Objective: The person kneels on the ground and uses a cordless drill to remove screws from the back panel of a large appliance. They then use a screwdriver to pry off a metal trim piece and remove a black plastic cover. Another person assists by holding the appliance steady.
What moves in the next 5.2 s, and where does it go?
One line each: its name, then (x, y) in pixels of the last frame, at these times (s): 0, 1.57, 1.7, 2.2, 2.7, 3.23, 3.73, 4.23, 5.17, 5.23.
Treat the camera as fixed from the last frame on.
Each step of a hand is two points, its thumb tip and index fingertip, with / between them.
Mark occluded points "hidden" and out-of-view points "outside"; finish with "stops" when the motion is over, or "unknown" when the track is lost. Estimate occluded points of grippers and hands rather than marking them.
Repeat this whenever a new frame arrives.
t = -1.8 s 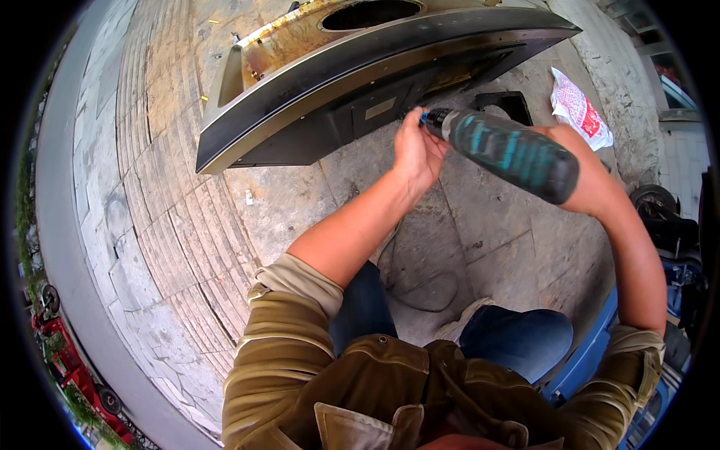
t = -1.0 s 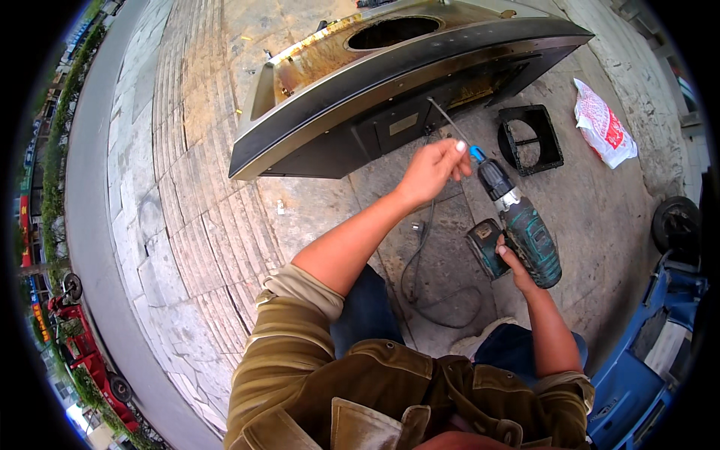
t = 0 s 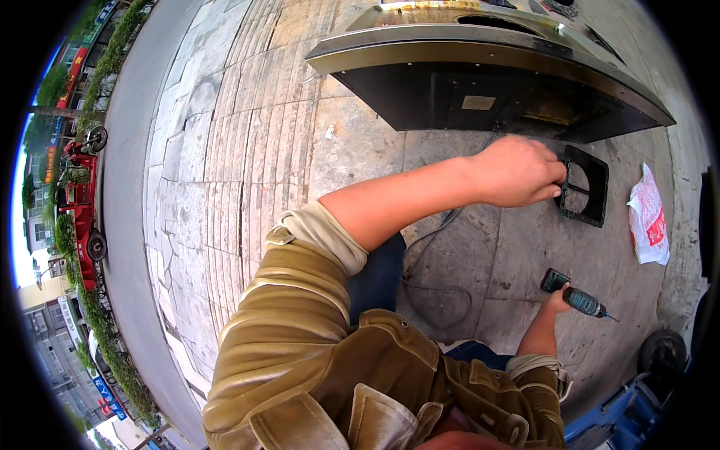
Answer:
greasy black and steel range hood: (489, 79) (527, 73) (513, 65) (481, 72) (477, 84) (472, 80) (464, 73) (461, 44) (510, 70) (510, 70)
long T-handled prying tool: hidden hidden hidden outside (476, 6) (449, 7) outside outside (541, 262) (512, 235)
left hand: (554, 192)/(554, 177) (402, 38)/(398, 5) (403, 39)/(401, 9) outside (451, 8)/(454, 10) (425, 7)/(420, 8) outside outside (497, 183)/(495, 163) (500, 155)/(494, 156)
right hand: (568, 282)/(571, 294) (437, 7)/outside (435, 9)/outside (483, 22)/(493, 14) (477, 28)/(509, 29) (474, 32)/(506, 35) (476, 29)/(495, 26) (470, 9)/outside (476, 299)/(512, 263) (455, 295)/(487, 255)

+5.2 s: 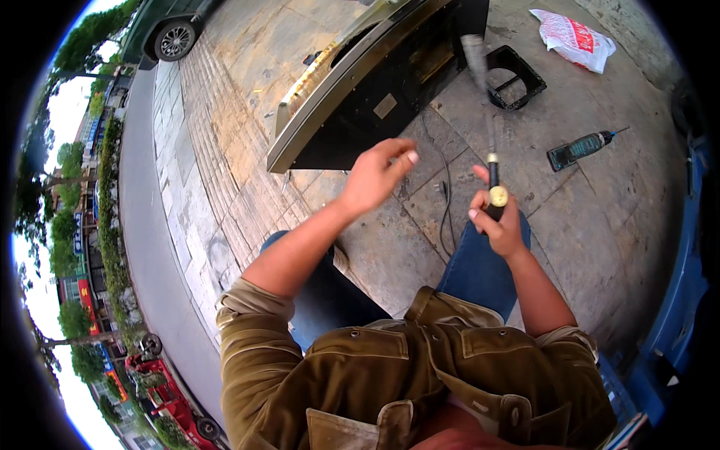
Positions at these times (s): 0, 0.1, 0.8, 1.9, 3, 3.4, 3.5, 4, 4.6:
long T-handled prying tool: (493, 152) (456, 157) (444, 131) (453, 115) (456, 42) (469, 69) (476, 69) (461, 105) (457, 109)
left hand: (408, 139)/(407, 132) (399, 125)/(405, 128) (417, 84)/(424, 89) (409, 77)/(419, 74) (388, 38)/(401, 35) (420, 66)/(439, 66) (411, 58)/(428, 60) (408, 69)/(419, 73) (408, 74)/(418, 76)
right hand: (472, 212)/(474, 172) (456, 222)/(456, 183) (468, 194)/(465, 148) (509, 149)/(509, 135) outside (493, 21)/(479, 1) (530, 48)/(517, 26) (520, 136)/(521, 124) (505, 140)/(506, 132)

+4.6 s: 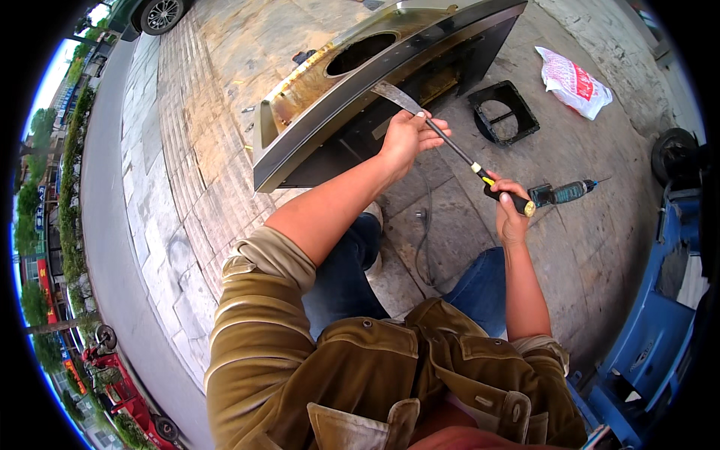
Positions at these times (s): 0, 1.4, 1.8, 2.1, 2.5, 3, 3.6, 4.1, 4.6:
teal and black cordless drill: (565, 193) (565, 193) (565, 193) (565, 193) (565, 193) (565, 193) (563, 192) (555, 207) (540, 203)
long T-handled prying tool: (458, 151) (481, 176) (485, 175) (495, 201) (488, 208) (493, 234) (502, 221) (502, 221) hidden
left hand: (420, 111)/(429, 115) (448, 133)/(453, 140) (433, 142)/(433, 144) (368, 89)/(364, 63) (349, 78)/(338, 53) (342, 72)/(332, 54) (341, 80)/(339, 60) (456, 155)/(455, 147) (426, 105)/(441, 119)
right hand: (506, 194)/(507, 186) (537, 212)/(534, 201) (531, 207)/(525, 199) (521, 225)/(517, 222) (512, 238)/(511, 229) (520, 260)/(528, 257) (538, 186)/(551, 192) (526, 213)/(535, 205) (489, 194)/(498, 167)

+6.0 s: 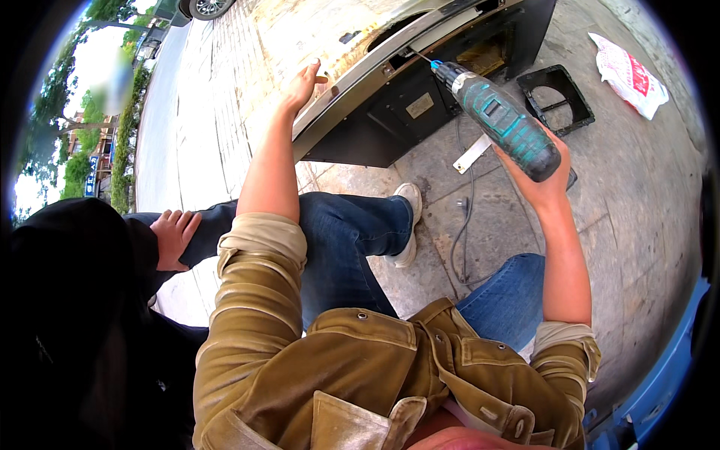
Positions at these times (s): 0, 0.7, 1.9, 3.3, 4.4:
teal and black cordless drill: (501, 121) (520, 128) (502, 125) (518, 118) (614, 95)
left hand: (322, 62)/(325, 68) (325, 62)/(323, 70) (320, 57)/(317, 60) (366, 40)/(359, 32) (371, 47)/(364, 37)
right hand: (503, 150)/(515, 124) (502, 146)/(512, 124) (492, 142)/(504, 117) (496, 134)/(510, 114) (563, 104)/(571, 96)

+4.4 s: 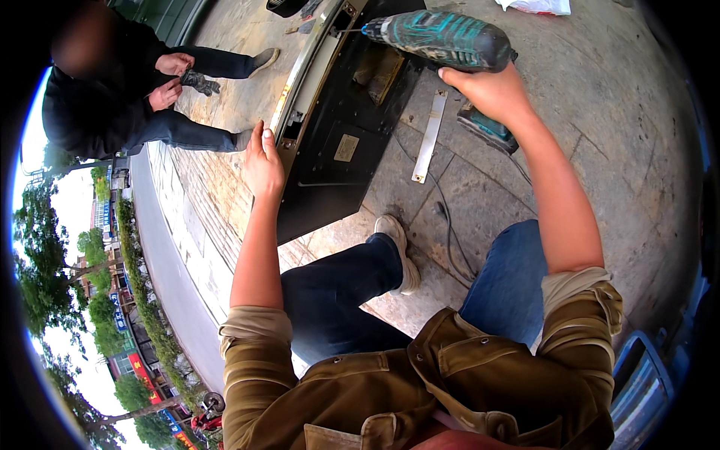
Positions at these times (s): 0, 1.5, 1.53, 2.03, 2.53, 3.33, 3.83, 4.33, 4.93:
teal and black cordless drill: (444, 39) (381, 21) (380, 21) (385, 25) (402, 35) (612, 147) (615, 175) (607, 162) (601, 157)
left hand: (266, 131)/(260, 123) (266, 127)/(262, 119) (266, 127)/(262, 119) (266, 125)/(262, 118) (269, 124)/(262, 117) (264, 124)/(258, 114) (266, 125)/(260, 116) (271, 136)/(261, 124) (327, 117)/(314, 114)
right hand: (445, 74)/(453, 59) (418, 43)/(417, 26) (417, 40)/(415, 23) (425, 38)/(420, 15) (429, 61)/(435, 45) (596, 150)/(603, 148) (601, 168)/(607, 169) (587, 157)/(595, 160) (352, 43)/(349, 29)

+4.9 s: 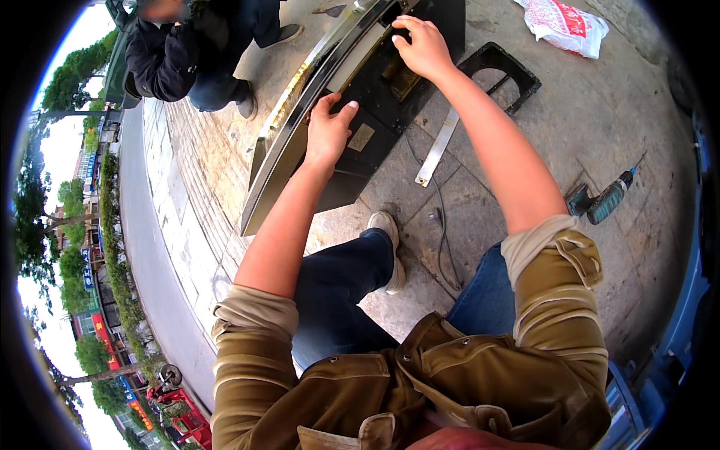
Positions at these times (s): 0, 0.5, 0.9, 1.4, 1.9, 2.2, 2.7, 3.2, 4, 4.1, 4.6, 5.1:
long off-white plastic box: (357, 56) (348, 62) (352, 62) (354, 60) (354, 60) (353, 60) (355, 60) (353, 59) (353, 64) (352, 65) (346, 68) (350, 61)
left hand: (355, 104)/(338, 98) (357, 109)/(343, 100) (364, 108)/(349, 90) (363, 111)/(345, 98) (366, 110)/(358, 93) (356, 108)/(352, 93) (365, 112)/(342, 96) (360, 111)/(343, 91) (354, 124)/(341, 97) (353, 123)/(340, 96) (348, 127)/(335, 101) (349, 130)/(330, 100)
right hand: (394, 37)/(394, 23) (378, 35)/(376, 24) (378, 34)/(377, 27) (387, 33)/(392, 21) (388, 29)/(388, 21) (389, 26)/(386, 19) (388, 31)/(394, 20) (389, 33)/(384, 19) (387, 28)/(381, 18) (385, 33)/(384, 27) stops

